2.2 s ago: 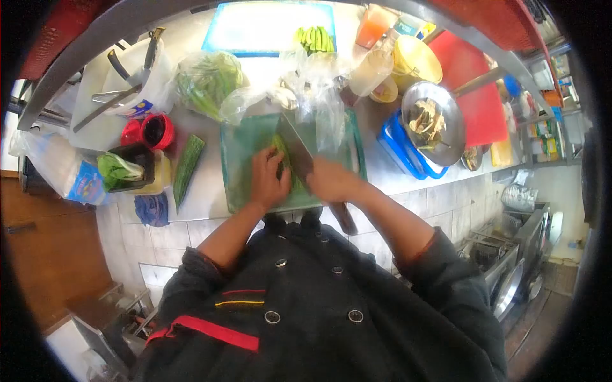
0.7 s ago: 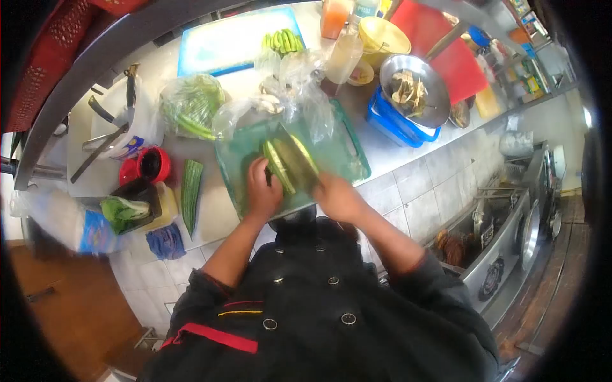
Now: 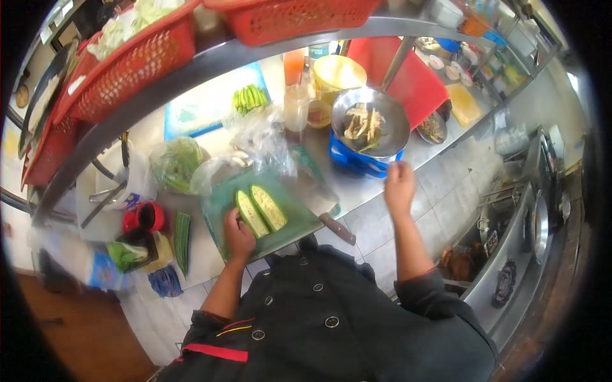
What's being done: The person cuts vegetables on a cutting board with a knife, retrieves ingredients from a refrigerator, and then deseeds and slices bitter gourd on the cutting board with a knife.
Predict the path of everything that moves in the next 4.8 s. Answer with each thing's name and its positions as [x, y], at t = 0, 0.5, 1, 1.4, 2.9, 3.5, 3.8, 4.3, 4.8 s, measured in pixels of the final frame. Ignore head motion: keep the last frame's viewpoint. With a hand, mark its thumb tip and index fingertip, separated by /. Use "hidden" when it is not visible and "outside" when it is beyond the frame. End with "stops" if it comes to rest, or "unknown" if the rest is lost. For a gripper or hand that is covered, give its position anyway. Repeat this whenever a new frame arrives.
round steel bowl of vegetable scraps: [370, 124] [370, 124] [255, 205] [216, 238] [207, 234] stops
bitter gourd half: [251, 214] [250, 209] [191, 240] [176, 254] [200, 239] [197, 257] [203, 253] [208, 255] [195, 256]
left hand: [241, 221]/[238, 207] [247, 215]/[236, 209] [193, 246]/[192, 233] [165, 253]/[170, 238] [191, 245]/[197, 237] [180, 247]/[191, 230] [183, 238]/[190, 226] [201, 246]/[194, 231] [181, 255]/[189, 238]
right hand: [389, 163]/[393, 161] [407, 137]/[406, 138] [302, 194]/[302, 195] [237, 235]/[241, 221] [199, 243]/[199, 239] [196, 245]/[196, 243] [205, 252]/[186, 228] [204, 243]/[194, 234] [209, 224]/[206, 217]

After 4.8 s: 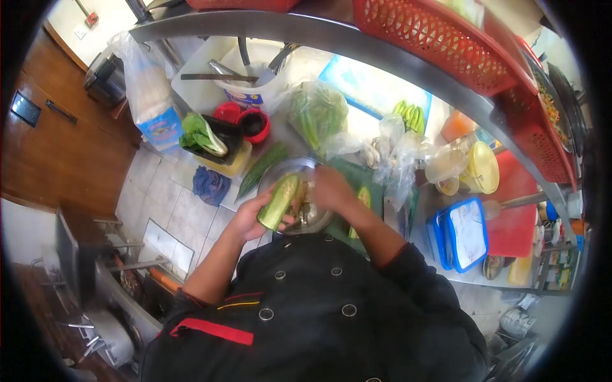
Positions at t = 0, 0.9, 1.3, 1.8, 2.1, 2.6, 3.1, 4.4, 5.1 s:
bitter gourd half: [278, 202] [288, 212] [287, 204] [281, 203] [282, 203] [275, 199] [306, 210] [363, 188] [355, 188]
bitter gourd half: [362, 205] [362, 205] [362, 205] [362, 205] [362, 205] [362, 205] [362, 205] [392, 218] [343, 196]
left hand: [270, 192]/[285, 182] [286, 202]/[294, 188] [285, 199]/[292, 184] [275, 196]/[286, 184] [276, 200]/[285, 186] [263, 194]/[276, 185] [302, 210]/[310, 197] [367, 198]/[362, 172] [346, 179]/[357, 185]
right hand: [312, 187]/[312, 177] [303, 188]/[299, 184] [301, 191]/[299, 177] [298, 190]/[297, 179] [299, 189]/[301, 182] [322, 189]/[325, 180] [337, 198]/[338, 193] [395, 220]/[392, 217] [341, 222]/[350, 198]

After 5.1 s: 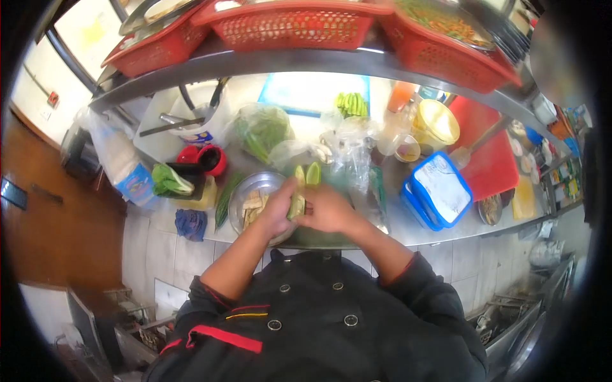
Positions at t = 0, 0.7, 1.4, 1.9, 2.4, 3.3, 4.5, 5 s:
bitter gourd half: [297, 194] [247, 215] [247, 217] [247, 217] [245, 220] [252, 225] [246, 221] [239, 221]
left hand: [293, 177]/[307, 179] [241, 201]/[255, 197] [238, 207]/[251, 201] [239, 206]/[253, 203] [236, 211]/[254, 211] [243, 212]/[257, 213] [239, 211]/[253, 208] [230, 212]/[244, 210]
right hand: [299, 216]/[302, 193] [247, 232]/[250, 215] [248, 211]/[251, 208] [250, 220]/[251, 207] [266, 197]/[263, 184] [256, 212]/[249, 195] [255, 204]/[256, 195] [253, 197]/[252, 188]

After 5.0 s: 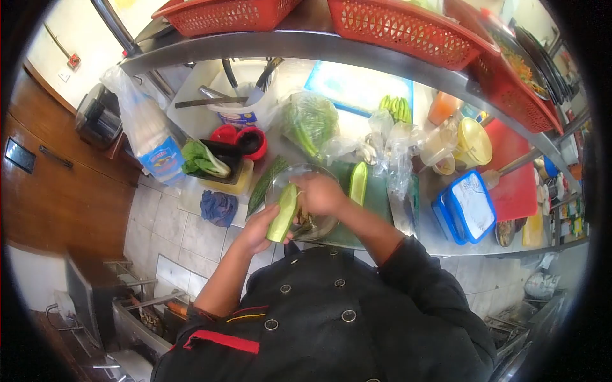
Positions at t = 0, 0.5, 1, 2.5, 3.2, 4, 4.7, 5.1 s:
cleaver with brown handle: [403, 212] [403, 212] [403, 212] [414, 222] [419, 219] [439, 222] [408, 223] [397, 216]
bitter gourd half: [283, 213] [279, 210] [286, 195] [385, 215] [382, 218] [366, 211] [379, 225] [378, 222]
left hand: [275, 203]/[289, 202] [278, 206]/[286, 199] [286, 207]/[283, 189] [386, 228]/[375, 207] [382, 218]/[383, 209] [363, 220]/[360, 208] [377, 216]/[380, 204] [377, 215]/[380, 204]
right hand: [302, 190]/[300, 180] [307, 184]/[307, 177] [298, 197]/[298, 188] [404, 257]/[408, 247] [416, 252]/[419, 243] [433, 247]/[436, 239] [416, 249]/[416, 241] [403, 237]/[403, 231]

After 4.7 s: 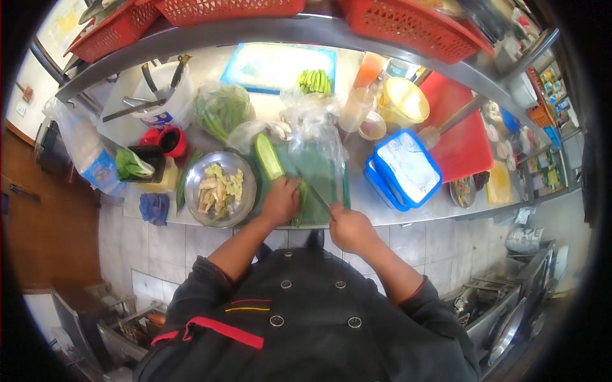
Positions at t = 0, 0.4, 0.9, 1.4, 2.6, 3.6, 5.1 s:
cleaver with brown handle: [315, 193] [309, 188] [310, 192] [317, 191] [314, 193] [311, 192] [302, 188]
left hand: [296, 191]/[297, 178] [296, 191]/[297, 178] [296, 191]/[296, 184] [303, 185]/[303, 181] [299, 192]/[299, 185] [300, 194]/[299, 188] [297, 206]/[297, 196]
right hand: [337, 220]/[337, 212] [326, 210]/[326, 204] [330, 218]/[329, 211] [338, 218]/[337, 210] [338, 217]/[337, 209] [329, 217]/[329, 210] [327, 211]/[329, 206]

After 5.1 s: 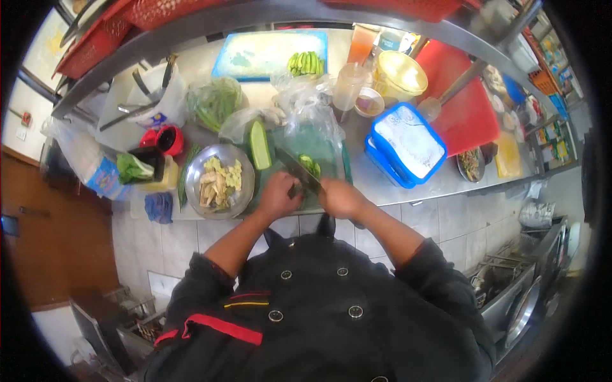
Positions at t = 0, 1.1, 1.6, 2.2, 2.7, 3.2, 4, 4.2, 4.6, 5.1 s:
cleaver with brown handle: [300, 172] [331, 169] stops
bitter gourd half: [295, 194] [273, 181] stops
handful of bitter gourd slices: [310, 166] [308, 172] [294, 157] [297, 154] [344, 173] [332, 171] [338, 104] [332, 115] [327, 129] [340, 162]
clear plastic bag: [308, 111] [308, 111] [308, 111] [308, 111] [308, 111] [308, 111] [297, 86] [296, 86] [304, 102] [304, 112]
left hand: [296, 191]/[295, 181] [307, 183]/[312, 173] [290, 161]/[290, 150] [293, 158]/[291, 150] [336, 172]/[349, 157] [308, 112]/[304, 104] [277, 14]/[281, 12] outside [295, 77]/[293, 81] [286, 106]/[285, 99]
right hand: [326, 194]/[329, 188] [351, 155]/[351, 156] [353, 160]/[355, 161] [347, 168]/[347, 166] [338, 145]/[321, 147] [340, 149]/[322, 154] [339, 82]/[328, 76] [333, 96]/[322, 88] [323, 109]/[311, 101] [331, 143]/[318, 138]

